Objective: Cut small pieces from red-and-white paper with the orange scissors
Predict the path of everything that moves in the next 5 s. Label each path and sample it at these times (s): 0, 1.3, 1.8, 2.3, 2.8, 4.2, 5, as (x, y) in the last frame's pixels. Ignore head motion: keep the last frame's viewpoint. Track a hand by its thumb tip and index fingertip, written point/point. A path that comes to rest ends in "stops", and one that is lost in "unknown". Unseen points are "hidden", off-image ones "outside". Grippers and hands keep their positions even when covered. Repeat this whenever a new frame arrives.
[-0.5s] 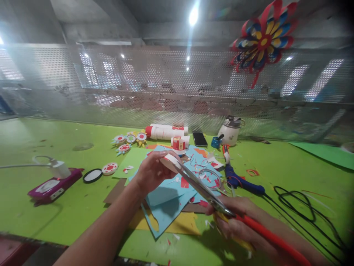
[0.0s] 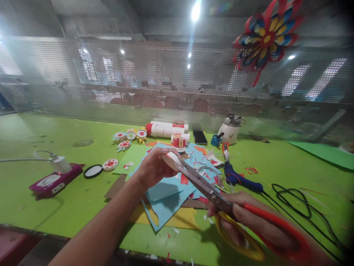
orange and yellow scissors: (218, 200) (216, 200) (215, 200) (216, 200) (216, 200) (220, 195) (222, 180)
left hand: (170, 150)/(179, 160) (170, 152)/(181, 162) (170, 151)/(181, 161) (171, 152)/(181, 163) (171, 152)/(181, 161) (174, 149)/(180, 155) (168, 149)/(183, 153)
right hand: (236, 208)/(211, 219) (227, 209)/(207, 217) (231, 209)/(206, 214) (221, 210)/(209, 216) (218, 210)/(210, 220) (227, 214)/(221, 225) (226, 198)/(215, 194)

